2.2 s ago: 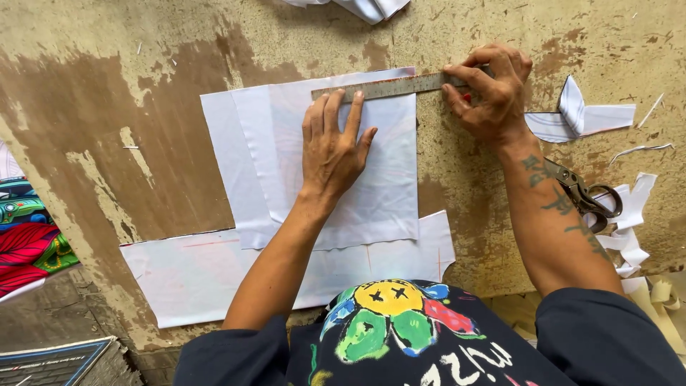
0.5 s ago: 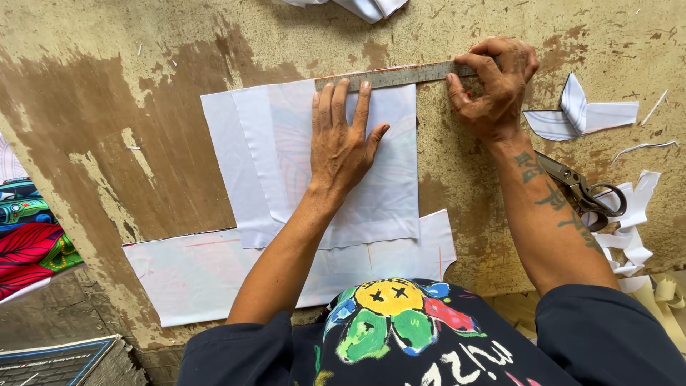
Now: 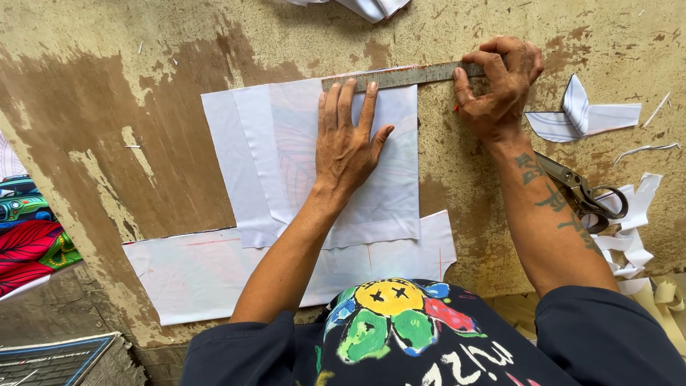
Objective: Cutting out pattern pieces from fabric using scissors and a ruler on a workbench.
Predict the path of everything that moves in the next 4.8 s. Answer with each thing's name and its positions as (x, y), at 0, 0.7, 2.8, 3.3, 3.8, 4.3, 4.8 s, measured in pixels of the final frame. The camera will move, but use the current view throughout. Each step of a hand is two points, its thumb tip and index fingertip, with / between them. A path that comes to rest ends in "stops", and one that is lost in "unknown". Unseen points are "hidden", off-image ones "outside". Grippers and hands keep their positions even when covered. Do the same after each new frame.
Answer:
metal ruler: (411, 75) (410, 75) hidden (416, 56) (392, 140) (383, 137) (382, 136)
orange tailor's chalk: (457, 106) (457, 107) hidden hidden hidden (461, 209) (413, 163)
right hand: (458, 69)/(467, 62) (456, 69)/(465, 60) (543, 64)/(528, 66) (447, 71)/(461, 58) (387, 199)/(392, 187) (466, 189)/(451, 192) (415, 178)/(414, 172)

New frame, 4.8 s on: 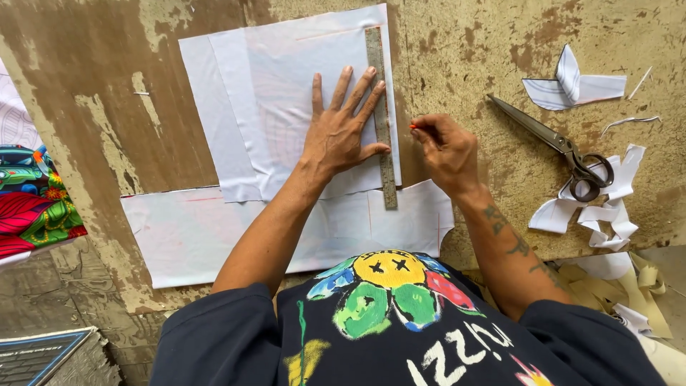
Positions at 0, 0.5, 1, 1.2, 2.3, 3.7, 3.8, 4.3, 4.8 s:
metal ruler: (382, 116) (384, 116) (399, 105) (451, 96) (475, 104) stops
orange tailor's chalk: (414, 127) (391, 121) (536, 144) (541, 155) stops
long white fabric pattern piece with curved armhole: (300, 233) (300, 233) (300, 233) (300, 233) (270, 272) (266, 153) (260, 152) stops
left hand: (393, 152)/(384, 83) (395, 150)/(386, 82) (421, 144)/(411, 78) (475, 126)/(460, 69) (245, 233)/(229, 225) (212, 98)/(202, 89) (235, 110)/(208, 71) (303, 183)/(279, 145) (244, 161)/(224, 177)
right hand: (417, 131)/(417, 125) (398, 124)/(394, 120) (522, 159)/(538, 140) (483, 182)/(495, 160) (406, 228)/(416, 213) (387, 140)/(396, 134) (383, 149)/(396, 137) (363, 200)/(367, 184) (361, 208)/(359, 206)

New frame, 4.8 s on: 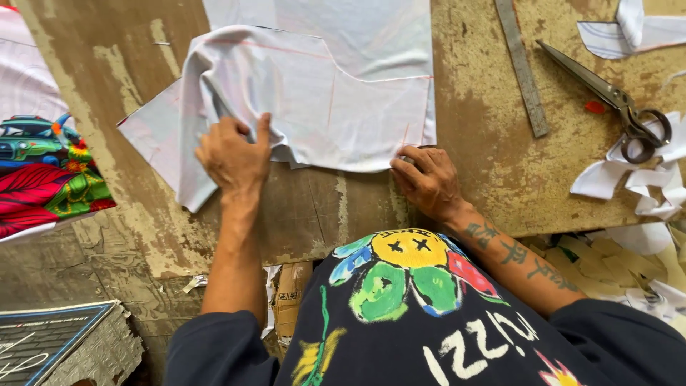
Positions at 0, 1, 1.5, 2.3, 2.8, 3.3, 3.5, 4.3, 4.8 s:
orange tailor's chalk: (595, 107) (595, 107) (595, 107) (595, 107) (595, 107) (595, 107) (595, 107) (595, 107) (573, 113)
long white fabric pattern piece with curved armhole: (284, 102) (279, 108) (280, 106) (276, 109) (277, 110) (278, 106) (280, 107) (265, 105) (269, 109)
left hand: (267, 116)/(245, 134) (259, 130)/(250, 143) (282, 119)/(258, 101) (346, 127)/(313, 76) (314, 81)/(285, 40) (256, 35)/(257, 38) (264, 34)/(260, 30) (339, 112)/(313, 78) (346, 124)/(318, 85)
right hand: (392, 165)/(390, 163) (394, 173)/(396, 170) (399, 148)/(406, 133) (409, 127)/(421, 94) (406, 130)/(424, 95) (406, 127)/(422, 93) (405, 127)/(422, 93) (590, 112)/(607, 102) (574, 115)/(580, 110)

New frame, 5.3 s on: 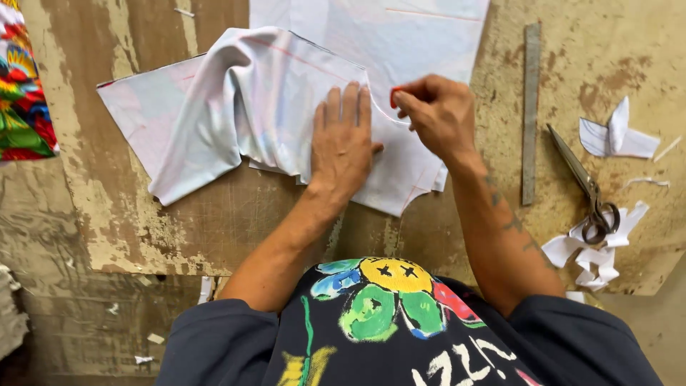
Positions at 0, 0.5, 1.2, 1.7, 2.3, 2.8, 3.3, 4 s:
metal ruler: (531, 113) (531, 113) (531, 113) (531, 113) (531, 113) (520, 99) (376, 95) (338, 74)
orange tailor's chalk: (394, 96) (360, 56) (393, 112) (468, 114) hidden hidden hidden (371, 163)
left hand: (376, 145)/(364, 90) (377, 145)/(363, 86) (384, 146)/(367, 87) (388, 145)/(371, 86) (421, 167)/(416, 123) (343, 110)/(351, 77) (329, 91)/(343, 67) (332, 91)/(358, 29)
right hand: (397, 95)/(400, 93) (367, 54)/(370, 59) (406, 118)/(399, 115) (474, 127)/(468, 122) (559, 155)/(557, 148) (517, 173)/(531, 178) (342, 148)/(340, 159) (372, 165)/(369, 167)

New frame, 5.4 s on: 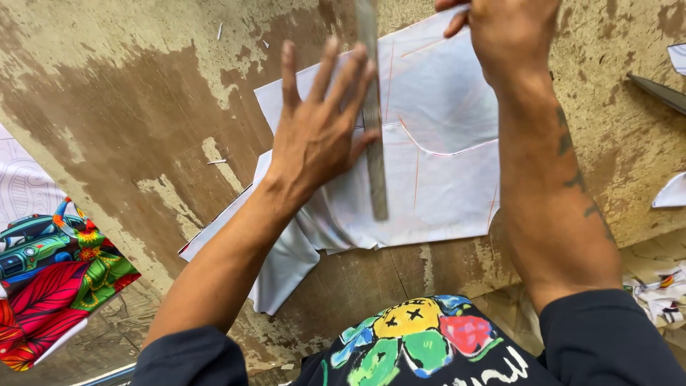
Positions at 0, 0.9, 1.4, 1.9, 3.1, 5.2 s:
metal ruler: (372, 109) (322, 18) outside hidden hidden hidden
orange tailor's chalk: hidden (394, 65) outside (537, 103) (523, 254) hidden
long white fabric pattern piece with curved armhole: (341, 193) (341, 193) (341, 193) (347, 213) (370, 293) (370, 293)
folded rectangular white fabric: (397, 102) (397, 102) (397, 102) (449, 125) (494, 207) (494, 207)
left hand: (384, 132)/(370, 60) (400, 66)/outside (344, 24)/outside (433, 288)/(416, 269) (534, 295)/(536, 278) (487, 268)/(483, 261)

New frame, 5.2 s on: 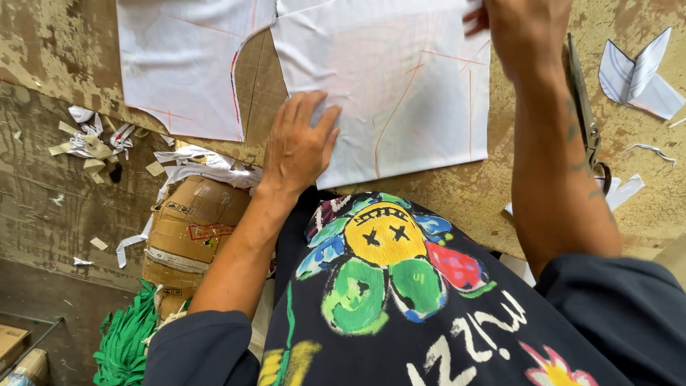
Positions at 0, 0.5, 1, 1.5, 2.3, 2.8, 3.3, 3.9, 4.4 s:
orange tailor's chalk: hidden (381, 161) (379, 127) (378, 127) (423, 48) (502, 141) stops
large tailor's scissors: (587, 129) (587, 129) (587, 129) (587, 129) (587, 129) (587, 129) (590, 142) (576, 186) (400, 274)
left hand: (336, 126)/(337, 111) (365, 175)/(367, 171) (356, 181)/(359, 180) (360, 179)/(364, 176) (354, 166)/(370, 160) (346, 140)/(351, 112) (328, 144)/(326, 110) (338, 163)/(327, 107) (343, 171)/(332, 103)

